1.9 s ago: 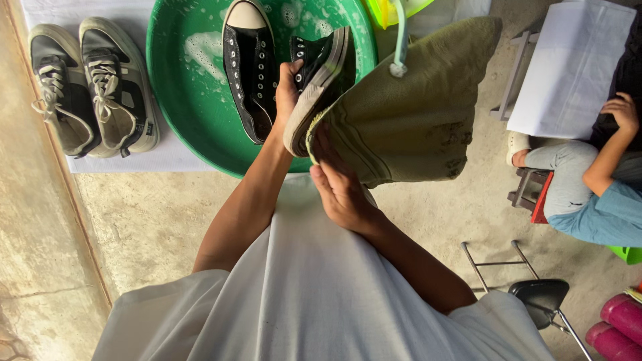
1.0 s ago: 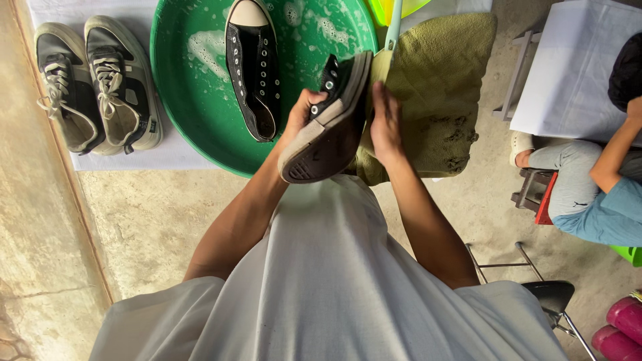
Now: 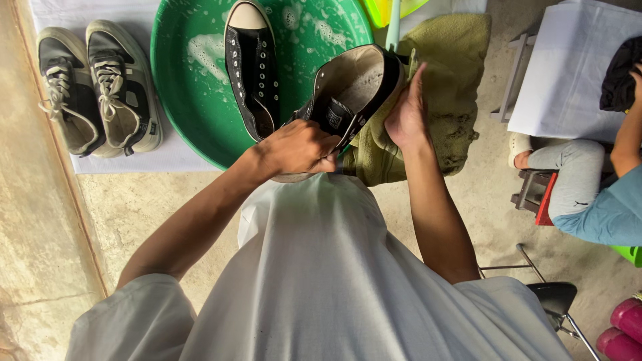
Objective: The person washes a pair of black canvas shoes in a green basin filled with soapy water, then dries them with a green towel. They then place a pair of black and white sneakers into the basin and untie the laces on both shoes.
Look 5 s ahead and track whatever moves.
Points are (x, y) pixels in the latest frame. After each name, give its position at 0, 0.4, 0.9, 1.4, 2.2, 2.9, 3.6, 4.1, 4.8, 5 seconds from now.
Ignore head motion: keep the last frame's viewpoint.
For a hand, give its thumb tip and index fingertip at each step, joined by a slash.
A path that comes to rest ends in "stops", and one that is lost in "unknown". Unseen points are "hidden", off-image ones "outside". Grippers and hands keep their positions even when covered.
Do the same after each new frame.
black canvas shoe: (346, 105) (367, 99) (373, 76) (354, 108) (395, 105) (343, 120) (309, 85) (308, 55) (314, 62) (314, 62)
black canvas shoe: (251, 70) (251, 70) (251, 70) (251, 70) (251, 70) (251, 70) (251, 70) (251, 70) (256, 62) (251, 56)
olive green towel: (436, 98) (433, 114) (428, 103) (432, 102) (430, 104) (427, 97) stops
left hand: (334, 157)/(323, 153) (322, 138)/(320, 130) (354, 54)/(361, 62) (384, 89)/(383, 96) (407, 79)/(404, 100) (394, 189)/(380, 171) (342, 158)/(337, 153) (332, 122)/(326, 117) (284, 108)/(262, 104) (277, 99)/(252, 99)
right hand: (425, 75)/(394, 63) (389, 110)/(402, 83) (425, 118)/(428, 97) (425, 105)/(416, 93) (440, 117)/(420, 99) (480, 114)/(462, 127) (348, 125)/(346, 122) (345, 91)/(343, 87) (421, 129)/(440, 121) (398, 114)/(421, 116)

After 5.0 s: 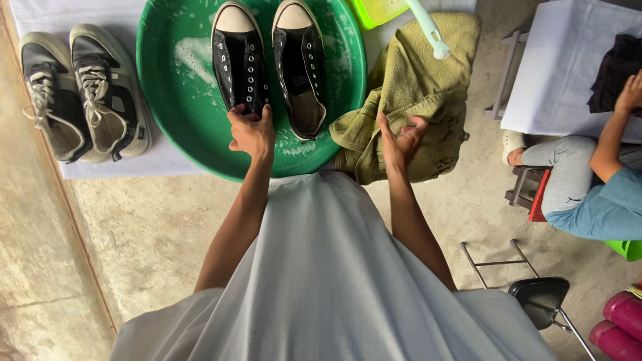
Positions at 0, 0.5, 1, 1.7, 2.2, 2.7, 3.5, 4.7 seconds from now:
black canvas shoe: (239, 65) (225, 77) (258, 77) (368, 84) (386, 106) (374, 121) (399, 135) (407, 137)
olive green towel: (413, 98) (409, 103) (414, 104) (426, 95) (437, 100) (438, 104) (439, 98) (455, 99)
left hand: (268, 106)/(243, 107) (226, 91)/(228, 89) (233, 103)/(247, 107) (349, 131)/(345, 141) (371, 128)/(380, 124) (354, 115)/(358, 127) (383, 145)/(364, 150) (386, 110)/(389, 128)
right hand: (389, 118)/(412, 119) (446, 149)/(443, 141) (428, 162)/(419, 164) (359, 170)/(358, 150) (384, 167)/(378, 148) (383, 147)/(373, 151) (422, 120)/(402, 128) (428, 152)/(410, 161)

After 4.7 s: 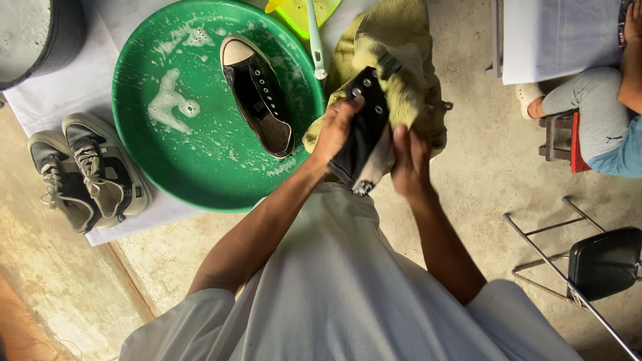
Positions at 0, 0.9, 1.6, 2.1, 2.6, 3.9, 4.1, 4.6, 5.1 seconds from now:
black canvas shoe: (363, 128) (369, 126) (377, 100) (361, 94) (360, 102) (399, 88) (379, 100) (352, 74) (331, 158)
olive green towel: (396, 80) (390, 59) (396, 129) (402, 99) (401, 94) (381, 147) (394, 140) (395, 90) (389, 78)
left hand: (356, 101)/(365, 117) (331, 95)/(341, 101) (348, 153)/(327, 103) (363, 147)/(338, 101) (365, 152)/(344, 104) (351, 151)/(333, 89) (338, 136)/(338, 111) (323, 117)/(344, 127) (326, 137)/(337, 148)
right hand: (405, 133)/(393, 145) (443, 83)/(425, 72) (470, 81)/(462, 72) (369, 160)/(363, 142) (381, 137)/(374, 149) (452, 99)/(445, 77) (432, 79)/(425, 67) (335, 145)/(335, 125) (339, 134)/(340, 119)

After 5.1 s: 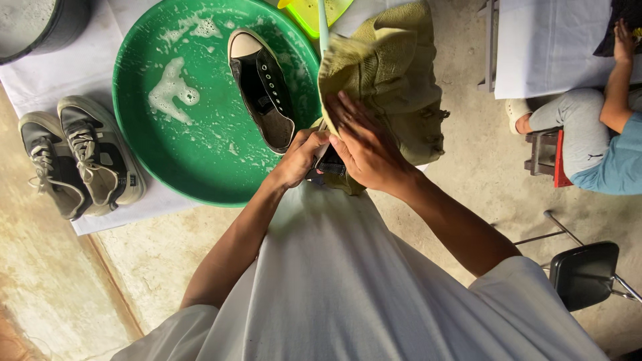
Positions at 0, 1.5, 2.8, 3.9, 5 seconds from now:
black canvas shoe: (261, 90) (261, 90) (261, 90) (261, 90) (293, 61)
black canvas shoe: (329, 155) (338, 96) (331, 88) (245, 93) (256, 82)
olive green towel: (386, 80) (404, 104) (418, 76) stops
left hand: (325, 135)/(335, 147) (300, 105)/(330, 126) (285, 138)/(331, 135) (216, 146)/(252, 137) (284, 156)/(269, 136)
right hand: (338, 131)/(339, 117) (494, 92)/(475, 87) (368, 119)/(379, 81) (267, 126)/(262, 116) (311, 129)/(309, 122)

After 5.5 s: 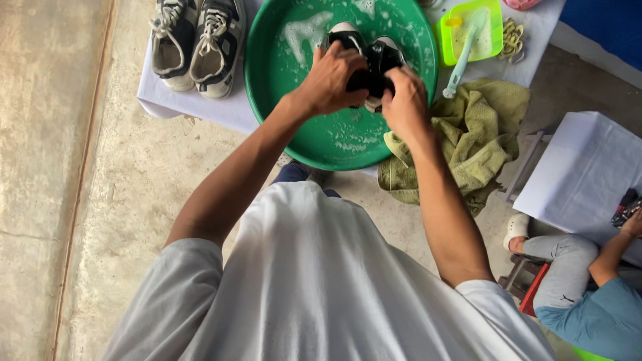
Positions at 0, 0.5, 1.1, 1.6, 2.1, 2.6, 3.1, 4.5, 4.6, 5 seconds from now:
black canvas shoe: (385, 68) (298, 104) (55, 155) (121, 102) (179, 72) (198, 46) (198, 46) hidden hidden hidden
black canvas shoe: (346, 55) (254, 68) (3, 118) (92, 88) (160, 65) (178, 40) (178, 40) hidden hidden hidden
black and white laced sneaker: (175, 35) (175, 35) (175, 35) (175, 35) (175, 35) (175, 35) (175, 35) outside outside (245, 27)
black and white laced sneaker: (217, 42) (217, 42) (217, 42) (217, 42) (217, 42) (217, 42) (217, 42) outside (237, 12) (284, 45)
left hand: (362, 100)/(361, 75) (246, 157)/(253, 132) (19, 186)/(39, 170) (103, 126)/(108, 115) (160, 94)/(163, 86) (155, 112)/(159, 96) (57, 153)/(55, 151) (148, 24)/(137, 20) (186, 40)/(180, 35) (230, 73)/(231, 68)
right hand: (385, 91)/(386, 77) (276, 154)/(271, 136) (60, 189)/(66, 176) (119, 131)/(122, 120) (174, 97)/(174, 90) (159, 132)/(165, 125) (151, 173)/(156, 172) (188, 33)/(186, 20) (217, 48)/(217, 39) (256, 80)/(258, 73)

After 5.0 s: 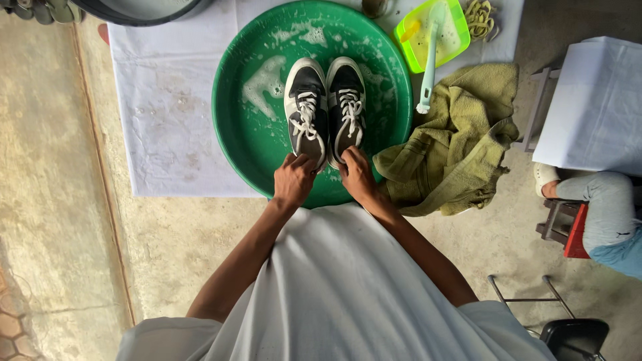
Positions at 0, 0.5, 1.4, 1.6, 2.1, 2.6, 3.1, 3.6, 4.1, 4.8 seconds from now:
black and white laced sneaker: (306, 112) (285, 107) (285, 107) (285, 107) (272, 115) (292, 116) stops
black and white laced sneaker: (347, 110) (327, 104) (327, 104) (327, 104) (313, 113) (332, 117) stops
round green basin: (312, 103) (312, 103) (288, 99) (288, 98) (288, 98) (288, 98) (318, 110) (308, 104) stops
left hand: (314, 172)/(313, 167) (254, 154)/(227, 144) (216, 141)/(193, 127) (269, 141)/(248, 125) (271, 157)/(258, 134) (249, 148)/(211, 133) (256, 156)/(223, 142) (306, 133)/(305, 122) (332, 143)/(327, 123) (331, 133)/(326, 128)
right hand: (340, 167)/(344, 161) (405, 136)/(421, 120) (383, 128)/(392, 115) (346, 136)/(362, 119) (324, 155)/(331, 130) (370, 150)/(389, 139) (400, 154)/(412, 149) (350, 126)/(352, 124) (333, 115)/(337, 117) (331, 134)/(338, 124)

